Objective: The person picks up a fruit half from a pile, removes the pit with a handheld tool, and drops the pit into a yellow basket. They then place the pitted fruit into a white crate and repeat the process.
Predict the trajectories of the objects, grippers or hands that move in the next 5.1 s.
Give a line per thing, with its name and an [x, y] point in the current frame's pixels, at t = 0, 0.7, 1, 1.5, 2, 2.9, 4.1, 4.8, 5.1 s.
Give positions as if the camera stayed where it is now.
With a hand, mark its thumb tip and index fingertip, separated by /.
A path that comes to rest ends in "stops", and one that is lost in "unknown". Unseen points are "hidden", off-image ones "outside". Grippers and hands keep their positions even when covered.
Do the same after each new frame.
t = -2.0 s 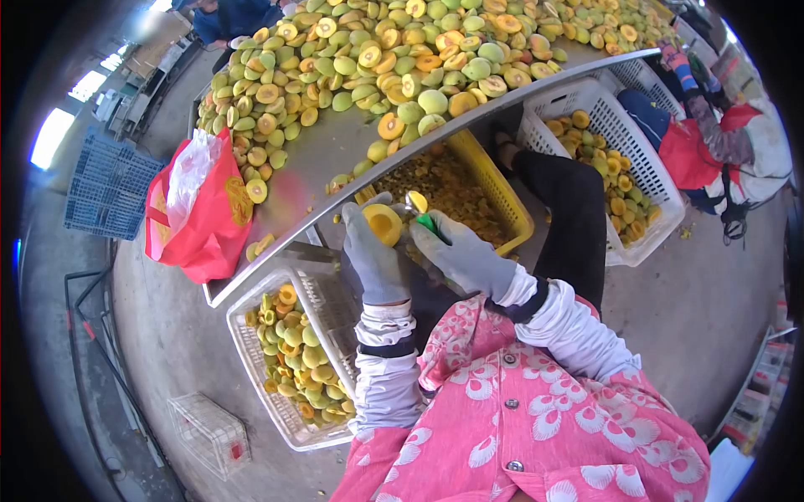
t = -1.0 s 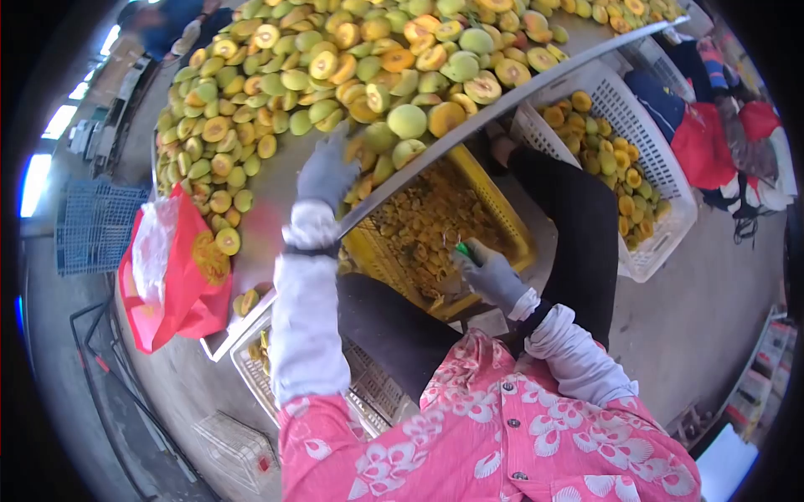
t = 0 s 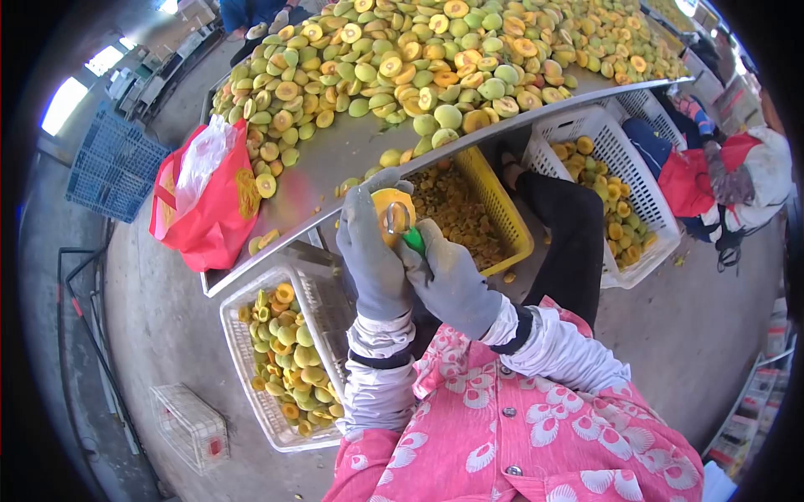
green-handled pitting tool: [411, 237] [396, 244] [422, 228] [463, 226] [469, 232] [445, 211] [450, 264] [446, 242] [466, 232]
yellow peach half: [391, 158] [391, 158] [391, 158] [391, 158] [395, 144] [431, 179] [437, 216] [421, 235] [376, 259]
peach pit: [393, 218] [393, 231] [413, 208] [432, 236] hidden hidden hidden hidden hidden
left hand: [356, 190]/[396, 177] [375, 193]/[409, 196] [387, 208]/[379, 198] [286, 292]/[280, 290] [390, 145]/[384, 135] [391, 165]/[428, 156] [414, 209]/[427, 195] [405, 222]/[411, 213] [375, 248]/[369, 239]
right hand: [404, 250]/[411, 239] [409, 245]/[415, 289] [413, 238]/[413, 248] [458, 231]/[470, 230] [465, 236]/[471, 238] [437, 215]/[441, 224] [443, 217]/[426, 234] [439, 255]/[448, 244] [459, 235]/[468, 238]

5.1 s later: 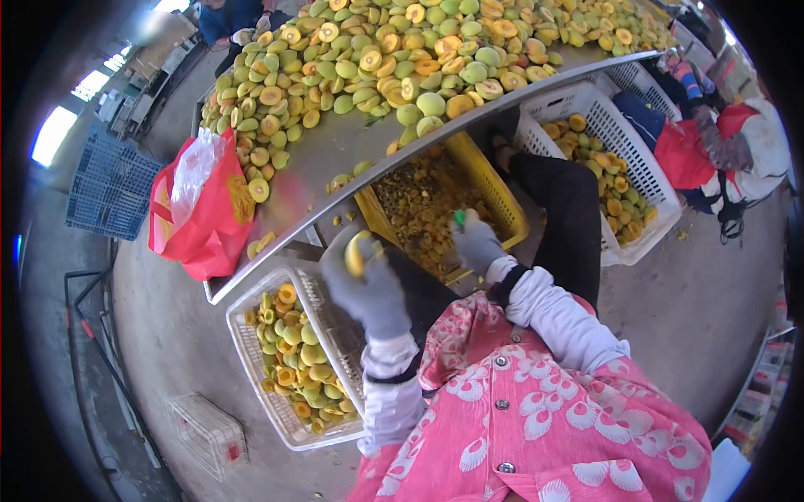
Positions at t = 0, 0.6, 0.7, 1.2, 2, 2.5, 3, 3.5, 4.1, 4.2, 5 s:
green-handled pitting tool: [459, 218] [472, 214] [475, 212] [435, 191] [408, 235] [407, 248] [437, 208] [412, 237] [395, 249] [388, 241] [390, 241]
yellow peach half: hidden hidden [369, 95] [367, 150] [386, 211] [389, 220] [377, 211] [388, 223] [392, 231] [388, 229] [394, 234]
left hand: [361, 241]/[355, 234] [365, 95]/[355, 85] [377, 96]/[363, 88] [361, 143]/[370, 139] [352, 203]/[378, 187] [370, 214]/[375, 201] [368, 198]/[386, 190] [349, 206]/[389, 191] [368, 205]/[394, 216] [371, 201]/[402, 214] [373, 204]/[410, 216]
right hand: [451, 222]/[461, 224] [465, 216]/[470, 222] [468, 215]/[475, 223] [427, 194]/[431, 200] [391, 241]/[389, 238] [386, 255]/[380, 270] [419, 211]/[419, 231] [399, 245]/[411, 241] [391, 254]/[407, 300] [391, 248]/[406, 294] [394, 245]/[415, 278]

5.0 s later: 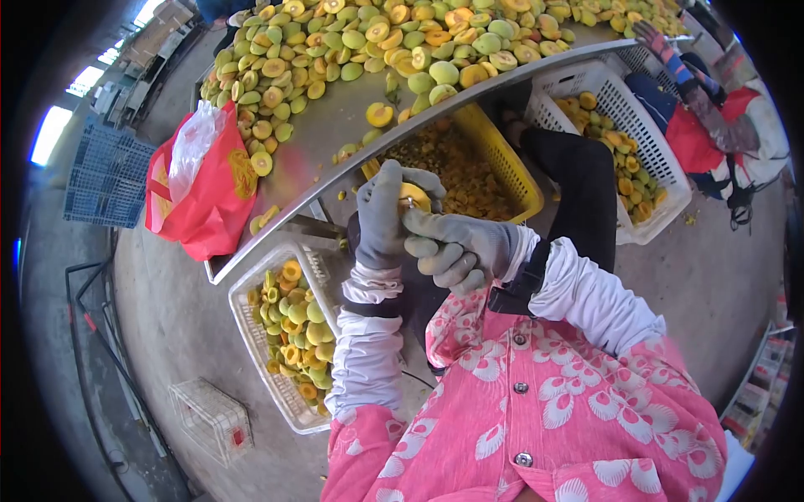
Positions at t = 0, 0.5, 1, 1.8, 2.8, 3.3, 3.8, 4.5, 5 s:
green-handled pitting tool: [410, 206] [437, 179] [457, 179] [455, 160] [409, 207] [403, 209] [413, 212] [433, 192] [434, 187]
yellow peach half: [413, 198] [398, 180] [364, 246] hidden hidden hidden hidden hidden hidden
yellow peach half: [379, 114] [379, 114] [379, 114] [373, 111] [382, 199] [379, 192] [406, 190] [385, 189] [400, 195]
peach pit: hidden hidden hidden hidden [390, 196] [388, 195] [404, 188] [429, 178] hidden
left hand: [391, 166]/[430, 181] [370, 160]/[397, 157] [346, 235]/[348, 230] [368, 103]/[357, 104] [322, 173]/[389, 161] [344, 180]/[381, 174] [375, 159]/[423, 176] [375, 179]/[394, 168] [392, 191]/[397, 177]
right hand: [414, 210]/[437, 246] [431, 188]/[442, 182] [457, 185]/[467, 184] [449, 165]/[455, 167] [397, 222]/[409, 205] [390, 228]/[398, 218] [403, 217]/[426, 256] [435, 203]/[446, 241] [423, 185]/[415, 202]

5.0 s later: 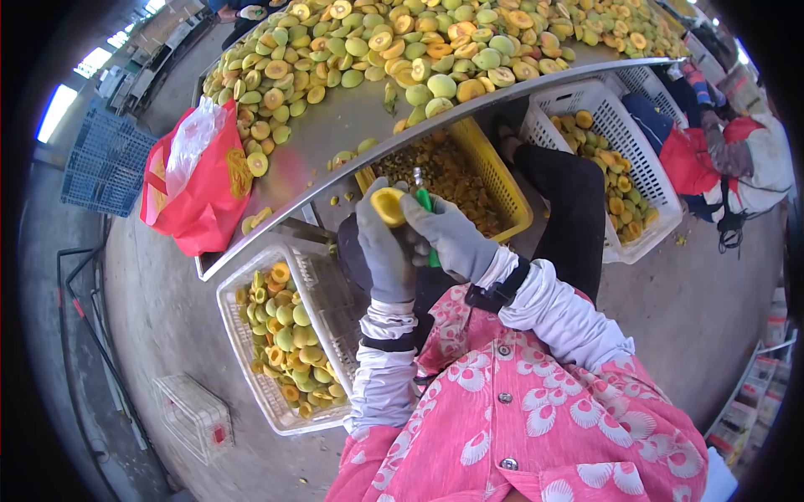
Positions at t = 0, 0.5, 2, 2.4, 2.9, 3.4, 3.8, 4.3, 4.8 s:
green-handled pitting tool: [423, 200] [419, 217] [465, 160] [446, 183] [414, 229] [415, 244] [415, 229] [432, 208] [446, 198]
yellow peach half: [389, 206] [397, 226] hidden hidden hidden hidden hidden hidden hidden
yellow peach half: hidden hidden [396, 117] [404, 188] [390, 210] [403, 217] [415, 211] [386, 202] [362, 242]
peach pit: hidden hidden hidden hidden [392, 215] [406, 204] [415, 196] [424, 187] [425, 171]
left hand: [382, 202]/[387, 188] [378, 208]/[394, 205] [405, 123]/[396, 97] [392, 181]/[408, 156] [345, 200]/[388, 178] [369, 200]/[400, 194] [389, 183]/[412, 189] [370, 188]/[389, 184] [341, 239]/[344, 223]
right hand: [412, 198]/[404, 214] [415, 230]/[428, 221] [454, 161]/[458, 170] [429, 186]/[428, 191] [407, 239]/[413, 215] [402, 250]/[407, 274] [416, 236]/[422, 276] [420, 210]/[418, 228] [438, 202]/[451, 202]

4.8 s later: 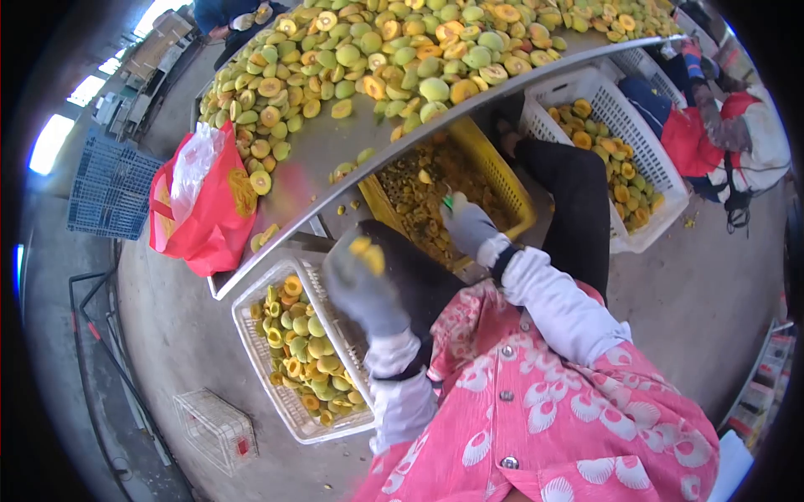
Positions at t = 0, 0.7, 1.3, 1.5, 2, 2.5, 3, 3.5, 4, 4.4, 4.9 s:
green-handled pitting tool: [448, 202] [476, 199] [426, 195] [424, 211] [413, 240] [433, 212] [445, 208] [468, 176] [416, 200] [411, 231] [426, 212]
yellow-green peach half: [342, 109] [364, 130] [404, 170] [402, 183] [399, 212] [384, 216] hidden hidden hidden hidden hidden
orange peach half: hidden hidden hidden hidden hidden hidden hidden [372, 112] [392, 176] [396, 204] [381, 201]
peach pit: hidden hidden hidden hidden hidden hidden hidden hidden [395, 187] [393, 212] [418, 191]
left hand: [345, 254]/[347, 237] [346, 111]/[326, 114] [370, 149]/[406, 147] [361, 166]/[406, 159] [362, 181]/[408, 190] [396, 214]/[380, 199] [309, 174]/[310, 162] [367, 114]/[360, 101] [364, 168]/[394, 154] [367, 200]/[383, 175] [360, 199]/[380, 183]
right hand: [440, 207]/[453, 206] [468, 201]/[471, 210] [412, 205]/[424, 204] [411, 222]/[424, 214] [398, 251]/[407, 276] [419, 220]/[421, 250] [436, 215]/[445, 221] [461, 181]/[466, 182] [404, 209]/[417, 210] [398, 234]/[411, 261] [434, 197]/[436, 233]

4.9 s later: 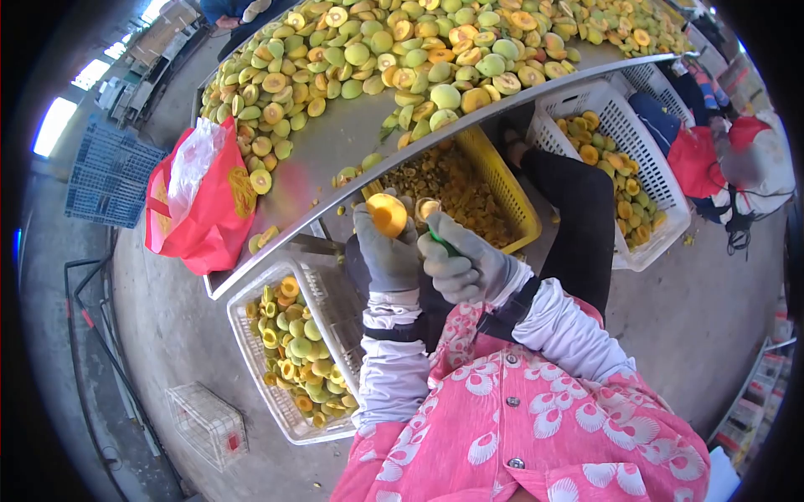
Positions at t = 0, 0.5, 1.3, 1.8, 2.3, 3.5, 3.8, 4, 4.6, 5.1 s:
green-handled pitting tool: [435, 231] [441, 205] [430, 237] [469, 213] [508, 157] [530, 143] [531, 136] [531, 131] [531, 161] [445, 224]
orange peach half: [387, 213] [389, 231] [392, 232] hidden hidden hidden hidden hidden hidden hidden
orange peach half: hidden hidden hidden hidden hidden hidden hidden hidden [370, 90] [424, 244]
left hand: [365, 210]/[386, 194] [372, 220]/[394, 215] [384, 227]/[382, 215] [264, 316]/[257, 315] [289, 94]/[270, 80] [394, 73]/[384, 53] [501, 55]/[490, 42] [490, 58]/[479, 58] [381, 80]/[368, 82] [407, 239]/[422, 226]
right hand: [444, 215]/[444, 253] [421, 220]/[427, 219] [423, 248]/[435, 240] [463, 218]/[475, 219] [504, 165]/[494, 181] [531, 138]/[517, 157] [532, 135]/[521, 149] [536, 139]/[522, 151] [518, 167]/[516, 173] [433, 245]/[438, 239]

